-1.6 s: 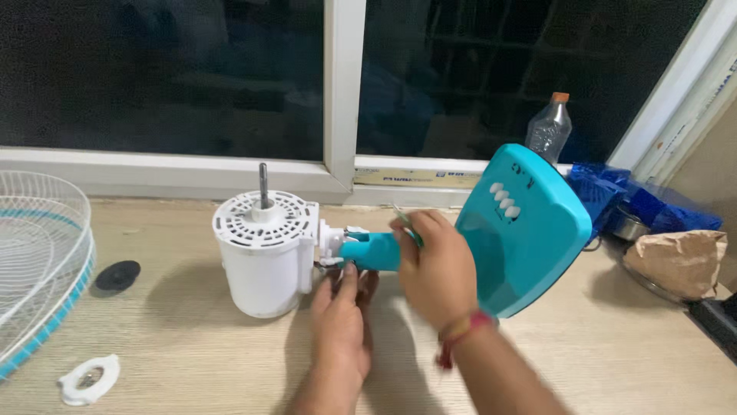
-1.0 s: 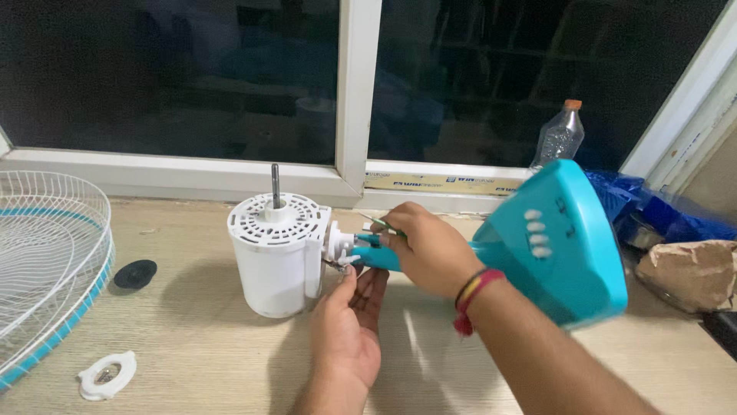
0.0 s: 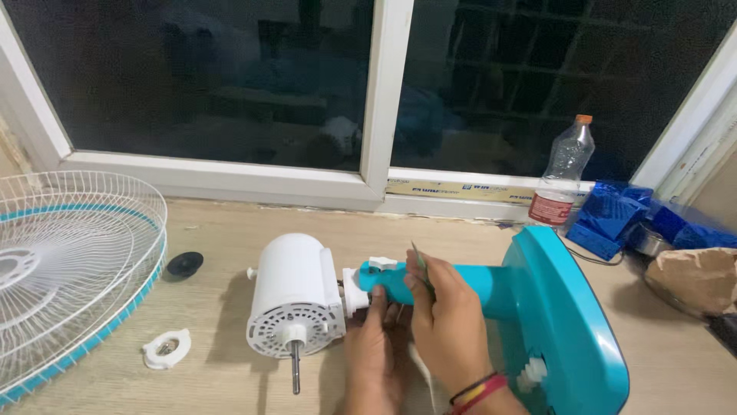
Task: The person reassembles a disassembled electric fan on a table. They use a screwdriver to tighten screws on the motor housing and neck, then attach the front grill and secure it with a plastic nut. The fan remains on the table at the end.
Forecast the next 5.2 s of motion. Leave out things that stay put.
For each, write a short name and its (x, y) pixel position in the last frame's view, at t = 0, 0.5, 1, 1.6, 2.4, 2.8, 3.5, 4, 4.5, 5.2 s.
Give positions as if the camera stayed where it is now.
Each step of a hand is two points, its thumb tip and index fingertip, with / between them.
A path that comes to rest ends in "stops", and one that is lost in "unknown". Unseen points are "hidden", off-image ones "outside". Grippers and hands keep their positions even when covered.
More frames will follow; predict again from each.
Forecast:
teal fan body with white motor: (443, 287) (427, 291) (436, 271) (455, 280) (449, 272) (449, 273) (437, 263) (435, 268) (437, 272) (429, 279)
green screwdriver: (421, 266) (385, 224) (362, 217) (375, 222) (378, 222) (376, 225) (373, 224) (371, 226) (374, 223) (376, 231)
left hand: (377, 287)/(383, 277) (360, 288)/(378, 273) (353, 280)/(381, 271) (362, 296)/(387, 290) (362, 287)/(387, 277) (361, 282)/(383, 275) (362, 276)/(384, 269) (360, 280)/(383, 275) (361, 284)/(391, 286) (361, 289)/(352, 241)
right hand: (413, 278)/(413, 257) (386, 235)/(387, 223) (360, 215)/(360, 193) (377, 226)/(363, 197) (377, 223)/(369, 194) (379, 224)/(367, 201) (373, 213)/(367, 198) (372, 218)/(361, 206) (371, 214)/(360, 196) (376, 224)/(370, 208)

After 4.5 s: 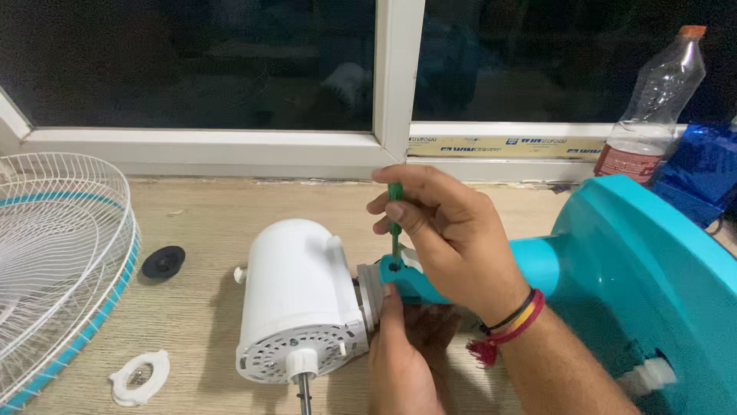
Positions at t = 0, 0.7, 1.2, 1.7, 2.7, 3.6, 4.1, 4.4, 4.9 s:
teal fan body with white motor: (484, 273) (477, 291) (476, 283) (472, 242) (462, 229) (467, 227) (465, 233) stops
green screwdriver: (395, 219) (399, 229) (397, 235) (387, 242) (381, 253) (377, 253) (376, 258) (382, 251) (386, 256)
left hand: (382, 288)/(420, 287) (382, 309)/(366, 239) (397, 350)/(375, 289) (399, 335)/(393, 268) (397, 330)/(385, 253) (396, 330)/(380, 259) (386, 328)/(375, 277) (387, 324)/(393, 256) (386, 320)/(372, 290)
right hand: (390, 206)/(373, 179) (399, 220)/(389, 196) (401, 225)/(372, 193) (404, 229)/(369, 201) (388, 240)/(354, 211) (418, 253)/(359, 240) (397, 244)/(359, 232) (397, 244)/(357, 218) (406, 240)/(365, 225)

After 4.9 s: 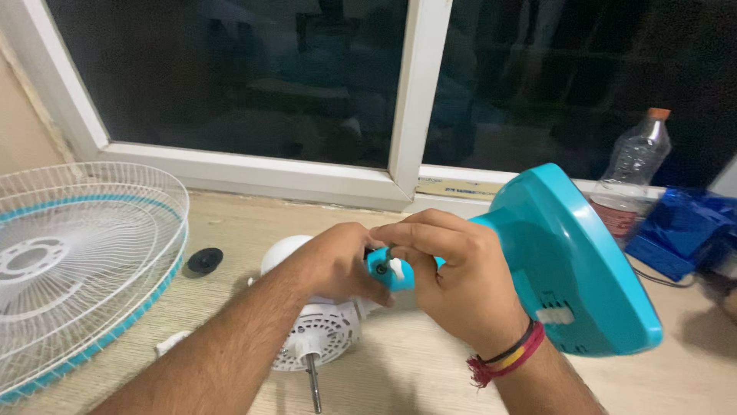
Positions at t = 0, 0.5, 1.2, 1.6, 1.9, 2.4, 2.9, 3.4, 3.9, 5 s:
teal fan body with white motor: (451, 250) (444, 244) (430, 244) (435, 244) (435, 244) (437, 247) (440, 242) (441, 240) (437, 243) (426, 249)
green screwdriver: (390, 256) hidden hidden (387, 275) (386, 277) (385, 280) hidden hidden hidden (445, 343)
left hand: (386, 311)/(377, 289) (381, 296)/(387, 278) (375, 312)/(381, 285) (379, 312)/(385, 275) (381, 299)/(385, 274) (382, 316)/(381, 280) (384, 296)/(389, 272) (379, 312)/(389, 273) (382, 313)/(385, 277) (383, 292)/(373, 266)
right hand: (405, 247)/(377, 234) (392, 295)/(396, 280) (399, 302)/(408, 300) (381, 280)/(400, 284) (398, 302)/(402, 295) (384, 292)/(409, 304) (378, 286)/(384, 278) (387, 295)/(393, 283) (369, 289)/(399, 280) (443, 344)/(449, 341)

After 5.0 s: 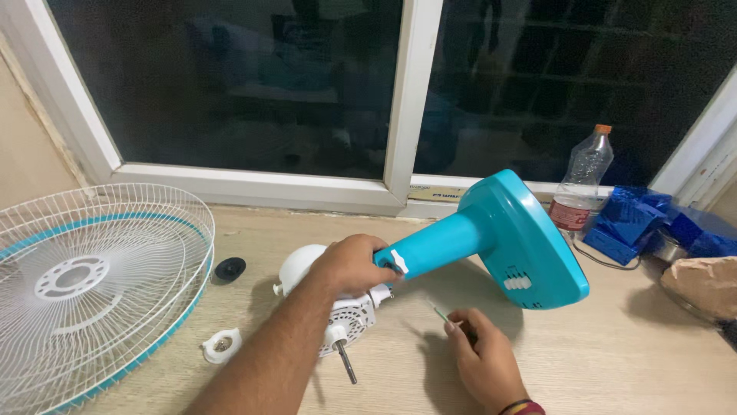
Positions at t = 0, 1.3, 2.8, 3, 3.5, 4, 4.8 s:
green screwdriver: (449, 322) (411, 252) (415, 272) (408, 273) hidden hidden hidden
left hand: (399, 282)/(387, 261) (387, 265)/(395, 259) (382, 264)/(394, 250) stops
right hand: (448, 322)/(452, 320) (396, 266)/(405, 246) (417, 278)/(425, 271) (408, 278)/(416, 276) (404, 271)/(403, 259) (403, 271)/(408, 272) (397, 275)/(393, 266)

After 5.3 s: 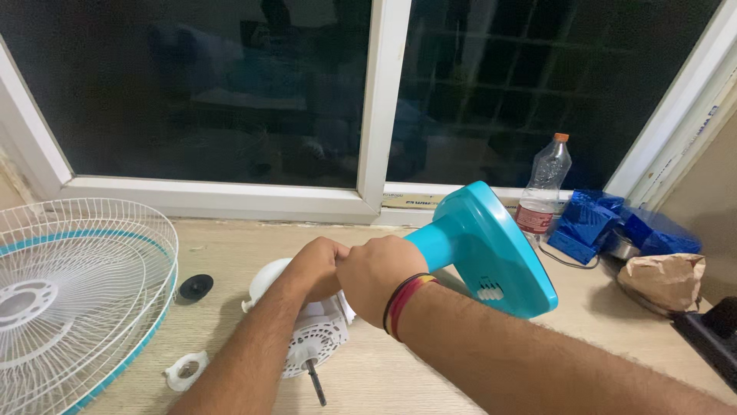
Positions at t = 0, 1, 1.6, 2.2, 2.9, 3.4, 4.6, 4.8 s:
teal fan body with white motor: (412, 252) (413, 252) (410, 253) (415, 255) (417, 256) (399, 266) (427, 252) (427, 252)
green screwdriver: hidden hidden hidden hidden hidden (428, 331) (448, 303) (448, 303)
white plastic ring nut: (187, 370) (187, 370) (187, 370) (187, 370) (187, 370) (187, 370) (210, 369) (188, 372)
left hand: (363, 276)/(363, 273) (364, 265)/(359, 278) (361, 271)/(364, 275) (364, 272)/(365, 276) (361, 282)/(364, 276) (333, 295)/(336, 282) (227, 369)/(223, 339) (207, 384)/(180, 339)
right hand: (368, 290)/(369, 284) (369, 298)/(370, 287) (372, 289)/(371, 285) (361, 285)/(366, 285) (366, 282)/(372, 284) (433, 333)/(425, 327) (327, 347)/(334, 345) (298, 363)/(312, 336)

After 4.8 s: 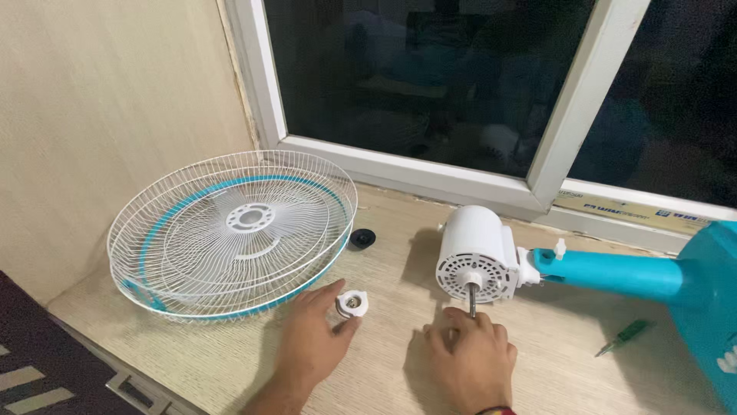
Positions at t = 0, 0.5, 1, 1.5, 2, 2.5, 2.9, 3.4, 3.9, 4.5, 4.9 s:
teal fan body with white motor: (601, 273) (601, 273) (601, 273) (601, 273) (601, 273) (602, 263) (602, 259) (617, 259) (611, 256) stops
white plastic ring nut: (351, 304) (345, 281) (347, 284) (353, 296) (366, 298) (380, 300) stops
left hand: (357, 321)/(343, 277) (358, 295)/(335, 259) (357, 298)/(333, 259) (361, 308)/(347, 267) (399, 320)/(402, 278) (493, 304)/(475, 240) (497, 295)/(493, 282) (516, 243)/(513, 235) (518, 234)/(516, 231) (522, 240)/(524, 239) (507, 237)/(498, 211)
right hand: (431, 334)/(446, 315) (385, 303)/(379, 288) (381, 298)/(372, 294) (434, 319)/(430, 313) (512, 344)/(506, 337) (511, 337)/(509, 327) (540, 321)/(539, 310) (524, 324)/(524, 317) (529, 323)/(534, 299) (499, 314)/(523, 273) (504, 311)/(526, 269)

